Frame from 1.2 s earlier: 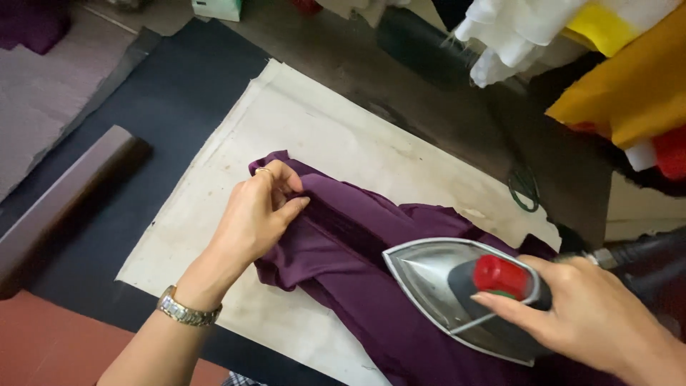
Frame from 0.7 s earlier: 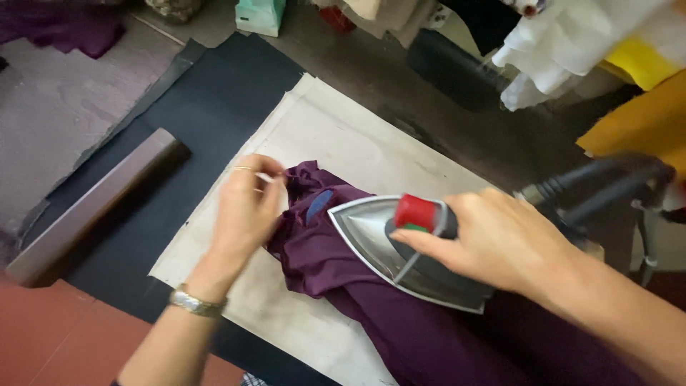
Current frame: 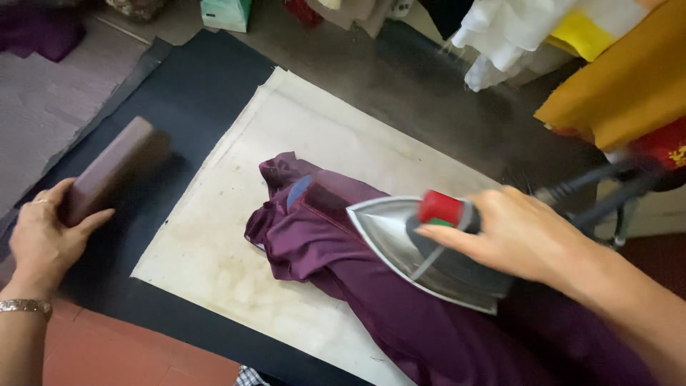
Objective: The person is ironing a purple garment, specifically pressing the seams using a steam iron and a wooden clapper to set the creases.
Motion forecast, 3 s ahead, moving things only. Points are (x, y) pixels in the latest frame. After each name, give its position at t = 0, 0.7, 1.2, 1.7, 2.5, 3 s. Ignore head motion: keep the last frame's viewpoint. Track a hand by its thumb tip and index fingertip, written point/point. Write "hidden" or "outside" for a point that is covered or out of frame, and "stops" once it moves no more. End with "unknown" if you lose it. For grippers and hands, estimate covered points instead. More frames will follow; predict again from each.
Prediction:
steam iron with red button: (434, 249) (520, 150) (432, 85) (419, 68) (421, 71) (417, 66)
long wooden clapper: (86, 193) (391, 229) (333, 204) (278, 179) (134, 195) (141, 193)
left hand: (109, 212)/(76, 183) (379, 265)/(419, 228) unknown
right hand: (419, 234)/(490, 244) (510, 107)/(540, 126) (432, 65)/(440, 74) (432, 102)/(452, 72) (426, 102)/(451, 61) (427, 102)/(451, 56)

